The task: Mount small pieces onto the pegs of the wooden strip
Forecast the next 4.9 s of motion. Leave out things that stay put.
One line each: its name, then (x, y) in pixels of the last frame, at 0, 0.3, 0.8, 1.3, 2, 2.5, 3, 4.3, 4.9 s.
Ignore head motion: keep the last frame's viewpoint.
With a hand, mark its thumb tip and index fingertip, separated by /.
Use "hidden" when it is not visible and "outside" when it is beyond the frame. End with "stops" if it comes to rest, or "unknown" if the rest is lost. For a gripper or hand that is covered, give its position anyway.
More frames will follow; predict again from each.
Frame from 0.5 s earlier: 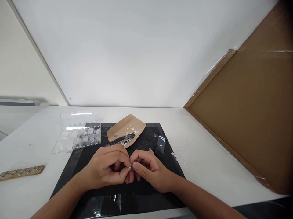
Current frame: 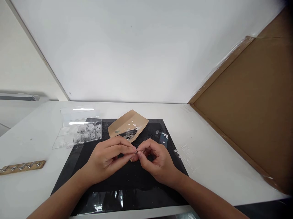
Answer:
left hand: (130, 155)/(136, 152) (131, 153)/(138, 151) (133, 152)/(137, 151) (133, 153)/(136, 156) (132, 155)/(137, 156) (133, 156)/(136, 158) (133, 157)/(135, 160) (133, 159)/(134, 163) (135, 160)/(135, 162)
right hand: (137, 154)/(137, 153) (139, 154)/(138, 153) (140, 151)/(140, 152) (140, 151)/(141, 155) (141, 152)/(142, 157) (141, 153)/(142, 158) (141, 156)/(142, 158) (138, 159)/(140, 160) (140, 157)/(139, 158)

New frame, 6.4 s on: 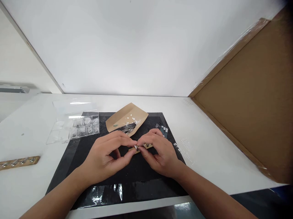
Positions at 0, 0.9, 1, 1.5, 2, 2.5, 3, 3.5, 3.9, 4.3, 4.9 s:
small dark decorated nail tip: (136, 147) (137, 148) (136, 148) (137, 147) (136, 144) (136, 144) (135, 145) (133, 150) stops
left hand: (132, 152)/(138, 145) (131, 148)/(134, 149) (131, 149)/(136, 147) (132, 150)/(139, 146) (132, 146)/(137, 143) (132, 146)/(134, 144) (133, 149)/(136, 149) (131, 152)/(132, 156) stops
right hand: (141, 145)/(139, 146) (139, 151)/(136, 148) (138, 151)/(137, 149) (139, 148)/(141, 152) (139, 143)/(141, 149) (140, 143)/(141, 148) (140, 144)/(139, 149) (138, 147)/(139, 152) (138, 147)/(139, 152) (138, 148)/(140, 154) (136, 147)/(138, 153)

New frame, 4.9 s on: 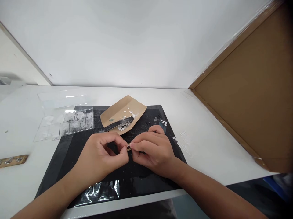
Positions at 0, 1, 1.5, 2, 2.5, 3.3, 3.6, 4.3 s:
small dark decorated nail tip: (129, 148) (132, 147) (133, 149) (130, 151) (134, 150) (136, 152) (135, 147) (134, 143)
left hand: (125, 150)/(127, 153) (131, 151)/(132, 150) (132, 152)/(133, 152) (126, 150)/(129, 152) (126, 151)/(132, 151) (129, 153)/(136, 151) (128, 148)/(135, 145) (129, 147)/(134, 146)
right hand: (133, 143)/(135, 150) (135, 144)/(137, 149) (139, 146)/(136, 151) (133, 150)/(134, 153) (134, 152)/(133, 152) (136, 156)/(133, 150) (135, 151)/(133, 148) (136, 148)/(141, 150)

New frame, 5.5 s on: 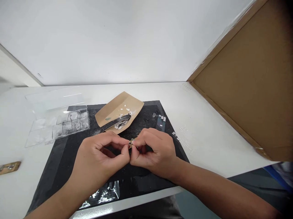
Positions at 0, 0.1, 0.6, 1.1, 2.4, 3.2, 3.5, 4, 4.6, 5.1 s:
small dark decorated nail tip: (130, 145) (130, 146) (129, 147) (128, 150) (127, 152) (130, 148) (131, 148) (130, 147) (128, 150) (127, 150)
left hand: (127, 148)/(129, 147) (126, 148)/(130, 146) (125, 148)/(128, 149) (124, 150)/(122, 156) (122, 153)/(124, 157) (128, 150)/(127, 150) (128, 149)/(126, 151) (124, 151)/(127, 153) (123, 150)/(123, 155) (123, 152)/(122, 154)
right hand: (136, 143)/(139, 150) (136, 143)/(139, 150) (133, 145)/(138, 153) (134, 149)/(139, 155) (134, 149)/(139, 158) (134, 149)/(138, 152) (135, 149)/(137, 153) (136, 148)/(138, 152) (133, 149)/(139, 156) (132, 150)/(135, 154)

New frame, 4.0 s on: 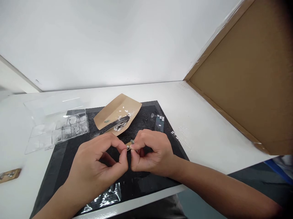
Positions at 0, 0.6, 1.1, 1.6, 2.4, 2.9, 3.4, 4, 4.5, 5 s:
small dark decorated nail tip: (129, 148) (127, 152) (126, 151) (125, 144) (126, 147) (126, 146) (126, 148) (125, 149) (124, 144) (126, 141)
left hand: (123, 153)/(126, 154) (123, 152)/(123, 157) (123, 154)/(121, 156) (119, 141)/(122, 137) (122, 151)/(129, 146) (121, 150)/(124, 151) (117, 147)/(123, 143) (116, 150)/(123, 152) (116, 147)/(121, 150) (115, 143)/(117, 148)
right hand: (134, 149)/(137, 153) (132, 150)/(138, 157) (131, 151)/(134, 155) (129, 146)/(125, 141) (130, 147)/(125, 146) (130, 148)/(125, 147) (131, 149)/(125, 147) (130, 150)/(125, 148) (130, 147)/(125, 145) (130, 145)/(126, 142)

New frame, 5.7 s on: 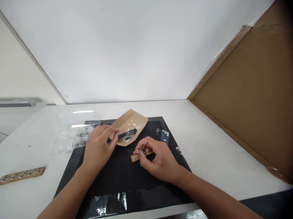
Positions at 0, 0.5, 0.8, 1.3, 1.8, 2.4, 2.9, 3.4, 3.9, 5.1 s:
small dark decorated nail tip: (137, 151) (139, 145) (140, 146) (140, 145) (141, 146) (140, 145) (140, 144) (134, 159) stops
left hand: (116, 132)/(119, 132) (117, 133)/(119, 131) (129, 152)/(128, 144) (125, 142)/(126, 135) (126, 141)/(124, 134) (123, 140)/(121, 135) (131, 158)/(131, 145) (132, 173)/(130, 150) (132, 167)/(131, 150) (135, 159)/(133, 159)
right hand: (139, 153)/(137, 150) (143, 146)/(141, 145) (144, 148)/(143, 147) (143, 147)/(142, 148) (144, 148)/(143, 148) (144, 148)/(143, 147) (141, 147)/(141, 146) (136, 160)/(135, 160) (137, 158)/(135, 157) (148, 153)/(143, 146)

